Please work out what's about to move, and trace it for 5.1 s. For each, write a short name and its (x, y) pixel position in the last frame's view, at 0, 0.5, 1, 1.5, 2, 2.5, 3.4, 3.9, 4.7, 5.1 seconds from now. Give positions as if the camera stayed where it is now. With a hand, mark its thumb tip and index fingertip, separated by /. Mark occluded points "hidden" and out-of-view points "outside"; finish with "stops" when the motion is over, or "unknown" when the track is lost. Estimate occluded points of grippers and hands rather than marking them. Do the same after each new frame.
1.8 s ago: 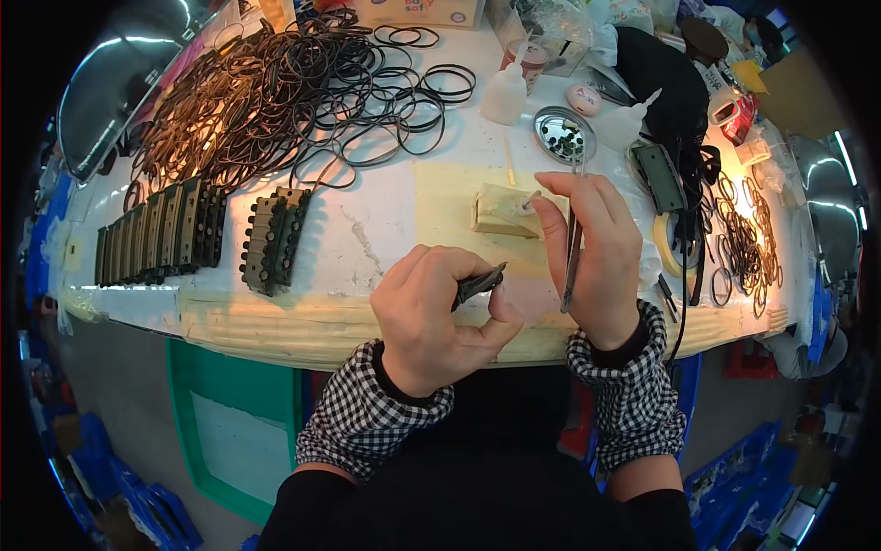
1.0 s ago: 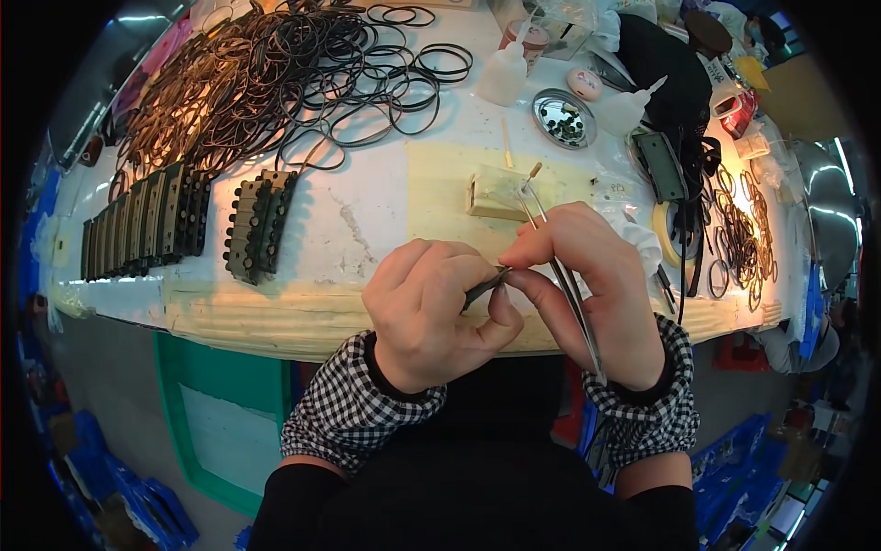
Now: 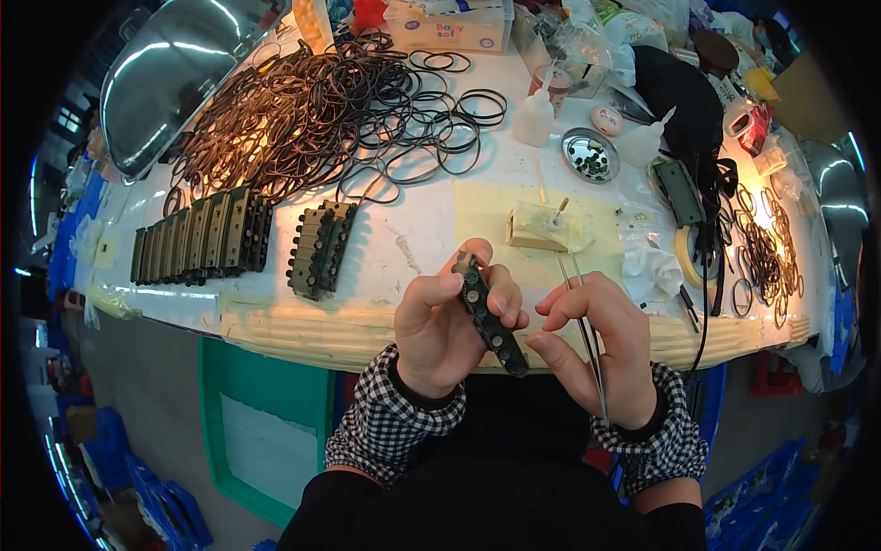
green toy tank chassis: (489, 317) (489, 328) (497, 335) (510, 341) (509, 339) (506, 337) (409, 289) (406, 285) (411, 283) (390, 292)
metal tweezers: (588, 335) (629, 281) (625, 256) (608, 284) (604, 284) (643, 266) (625, 267) (316, 149) (280, 108) (359, 137)
needle applicator with yellow handle: (560, 209) (560, 209) (573, 205) (546, 272) (545, 269) (580, 232) (563, 211) stops
left hand: (444, 274)/(481, 259) (450, 281)/(485, 273) (467, 288)/(498, 279) (479, 293)/(539, 271) (477, 291)/(538, 269) (479, 294)/(517, 284) (390, 281)/(398, 250) (377, 272)/(386, 245) (396, 273)/(403, 250) (356, 289)/(375, 248)
right hand: (527, 340)/(555, 324) (596, 241)/(593, 228) (587, 204)/(598, 200) (558, 262)/(555, 261) (551, 261)/(552, 259) (604, 214)/(596, 217) (572, 231)/(589, 189) (337, 121)/(324, 109) (303, 91)/(295, 89) (358, 134)/(364, 126)

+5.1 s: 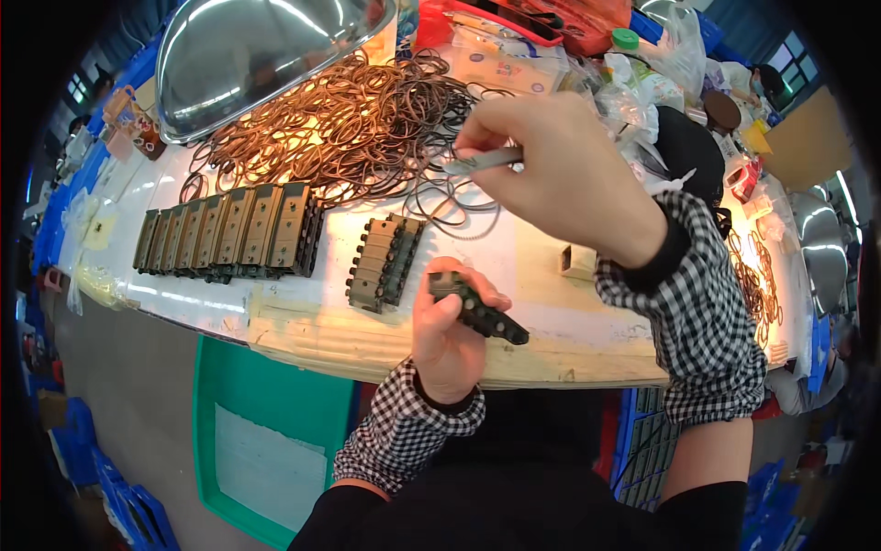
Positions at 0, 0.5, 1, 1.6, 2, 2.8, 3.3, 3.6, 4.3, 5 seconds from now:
green toy tank chassis: (475, 309) (473, 399) (485, 411) (511, 417) (514, 412) (538, 407) (523, 368) (512, 371) (493, 353) (539, 416)
metal tweezers: (479, 161) (623, 293) (654, 311) (654, 324) (665, 322) (648, 325) (650, 310) (672, 312) (656, 314) (655, 317)
black rubber track loop: (461, 200) (543, 327) (564, 355) (567, 366) (577, 366) (576, 334) (596, 290) (609, 289) (585, 307) (608, 324)
left hand: (445, 303)/(459, 266) (404, 390)/(489, 293) (425, 397)/(506, 301) (464, 433)/(544, 334) (459, 430)/(552, 334) (561, 437)/(564, 345) (539, 374)/(541, 330) (490, 343)/(503, 327) (486, 336)/(490, 302) (515, 438)/(565, 350)
right hand: (482, 159)/(484, 152) (584, 301)/(585, 295) (598, 334)/(590, 342) (600, 322)/(594, 330) (628, 306)/(593, 339) (602, 325)/(575, 335) (608, 293)/(593, 297) (624, 290)/(606, 282) (605, 309)/(583, 302) (640, 295)/(624, 313)

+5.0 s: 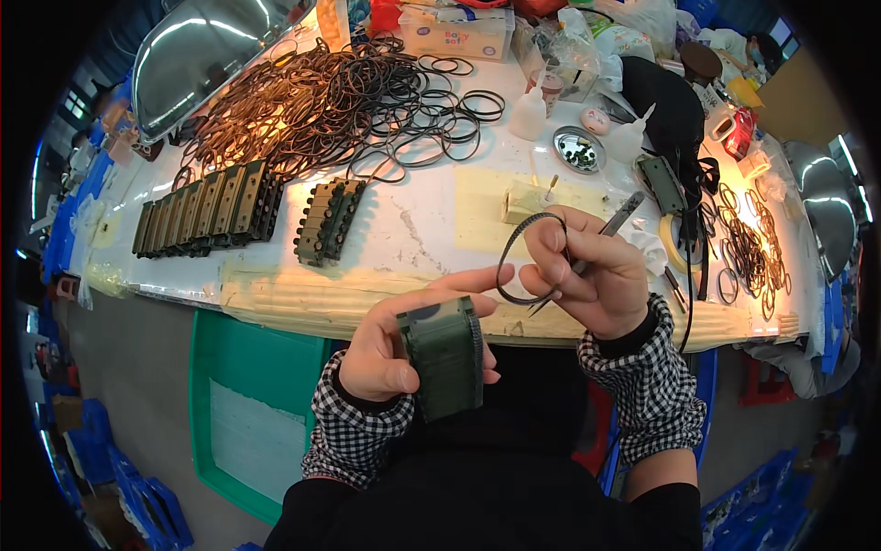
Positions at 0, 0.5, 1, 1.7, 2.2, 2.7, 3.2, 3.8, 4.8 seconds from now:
green toy tank chassis: (443, 357) (435, 355) (418, 327) (443, 352) (449, 298) (458, 288) (453, 285) (456, 284) (470, 325)
metal tweezers: (592, 248) (577, 247) (610, 257) (579, 287) (581, 262) (554, 273) (556, 267) (553, 268) (553, 308)
black rubber track loop: (533, 258) (509, 269) (514, 248) (506, 292) (500, 248) (475, 257) (480, 257) (488, 252) (514, 318)
left hand: (403, 374)/(484, 289) (386, 369)/(480, 291) (387, 346)/(449, 256) (410, 372)/(473, 293) (433, 260)/(454, 228) (464, 287)/(444, 221) (470, 291)/(431, 217) (474, 291)/(435, 217) (475, 293)/(509, 272)
right hand: (571, 223)/(550, 244) (540, 234)/(515, 248) (541, 241)/(523, 220) (527, 298)/(524, 284) (519, 247)/(509, 249) (490, 265)/(489, 263) (490, 265)/(492, 266) (491, 274)/(495, 276) (510, 279)/(512, 265)

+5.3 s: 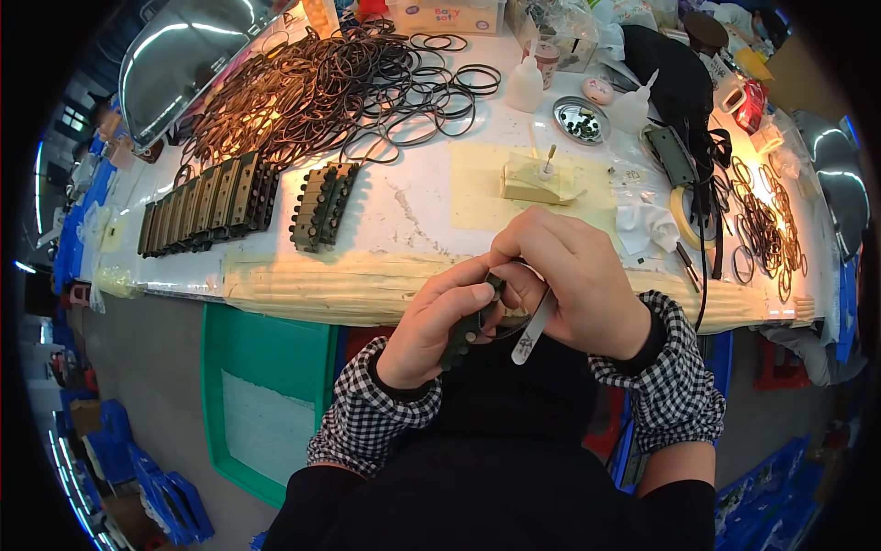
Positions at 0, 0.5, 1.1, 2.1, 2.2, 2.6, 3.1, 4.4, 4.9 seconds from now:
green toy tank chassis: (469, 322) (471, 319) (476, 328) (460, 272) (465, 272) (511, 288) (485, 245) (507, 296) (501, 293)
metal tweezers: (537, 320) (545, 327) (541, 342) (522, 342) (528, 328) (587, 274) (532, 332) (566, 325) (563, 334)
black rubber track loop: (509, 311) (512, 302) (514, 310) (495, 239) (498, 234) (514, 220) (515, 237) (527, 304) (530, 304)
left hand: (480, 285)/(518, 265) (473, 276)/(524, 269) (485, 287)/(518, 255) (444, 264)/(439, 205) (445, 260)/(436, 200) (452, 237)/(458, 219) (477, 252)/(483, 212) (495, 284)/(533, 268) (508, 292)/(534, 268)
right hand: (513, 290)/(507, 261) (518, 291)/(512, 266) (510, 300)/(502, 273) (484, 300)/(500, 287) (485, 289)/(507, 277) (522, 273)/(544, 268) (496, 290)/(509, 268) (515, 297)/(528, 260) (536, 287)/(529, 262)

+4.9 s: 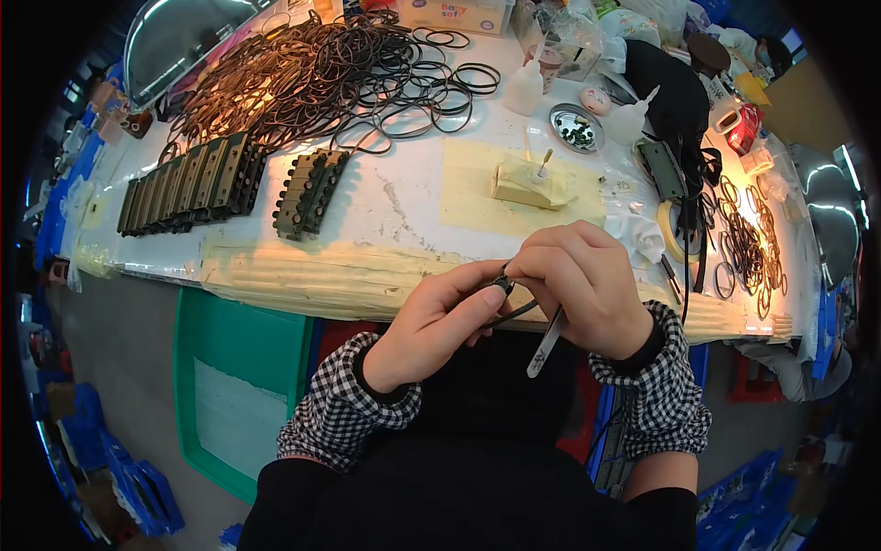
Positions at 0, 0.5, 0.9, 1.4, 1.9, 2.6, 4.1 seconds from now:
green toy tank chassis: (487, 293) (486, 293) (496, 290) (484, 301) (504, 291) (507, 291) (500, 295)
metal tweezers: (549, 337) (547, 352) (556, 349) (550, 356) (554, 354) (582, 326) (576, 351)
black rubber track loop: (516, 306) (512, 317) (512, 326) (519, 327) (518, 331) (527, 323) (521, 327)
left hand: (495, 293)/(521, 271) (496, 306)/(517, 273) (505, 307)/(520, 270) (508, 314)/(520, 276) (507, 300)/(525, 267) (507, 295)/(532, 283) (504, 307)/(526, 267)
right hand: (523, 289)/(519, 263) (521, 301)/(510, 275) (524, 293)/(525, 279) (532, 307)/(528, 292) (525, 290)/(533, 278) (530, 283)/(529, 270) (533, 304)/(535, 282)

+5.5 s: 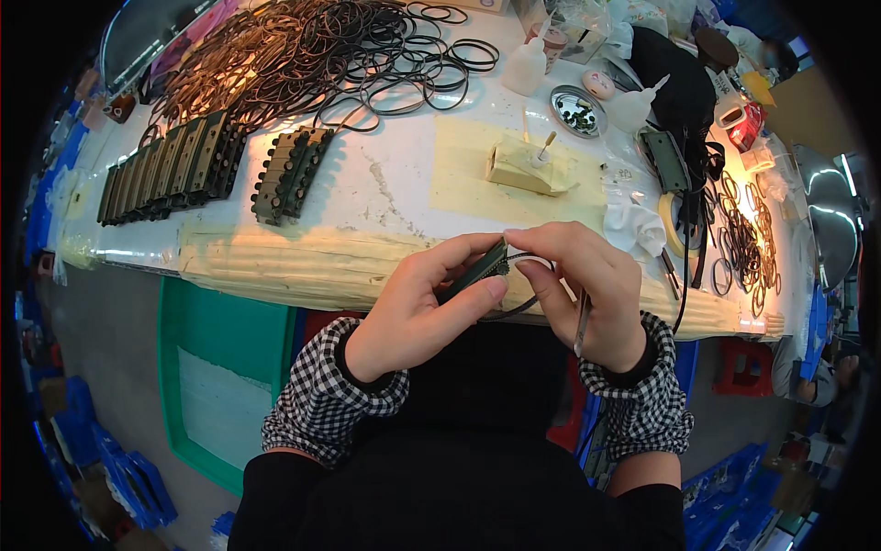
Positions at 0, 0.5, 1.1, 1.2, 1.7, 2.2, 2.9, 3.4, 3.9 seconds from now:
green toy tank chassis: (475, 273) (484, 270) (487, 269) (485, 270) (485, 271) (488, 268) (478, 277) (487, 253) (485, 269)
metal tweezers: (582, 317) (551, 348) (577, 339) (570, 327) (560, 339) (550, 345) (551, 350) (542, 343) (556, 316)
black rubber track loop: (518, 285) (505, 306) (500, 309) (501, 309) (499, 310) (497, 309) (507, 318) (497, 308) (516, 282)
left hand: (502, 285)/(510, 242) (486, 281)/(508, 247) (485, 280)/(508, 247) (487, 282)/(508, 247) (485, 278)/(509, 244) (485, 273)/(508, 245) (496, 289)/(515, 246) (479, 262)/(503, 237) (483, 237)/(493, 201)
right hand: (530, 266)/(519, 235) (523, 272)/(518, 257) (521, 276)/(526, 262) (520, 275)/(523, 261) (519, 278)/(522, 264) (516, 274)/(519, 263) (528, 286)/(526, 270) (512, 270)/(515, 250) (517, 255)/(508, 223)

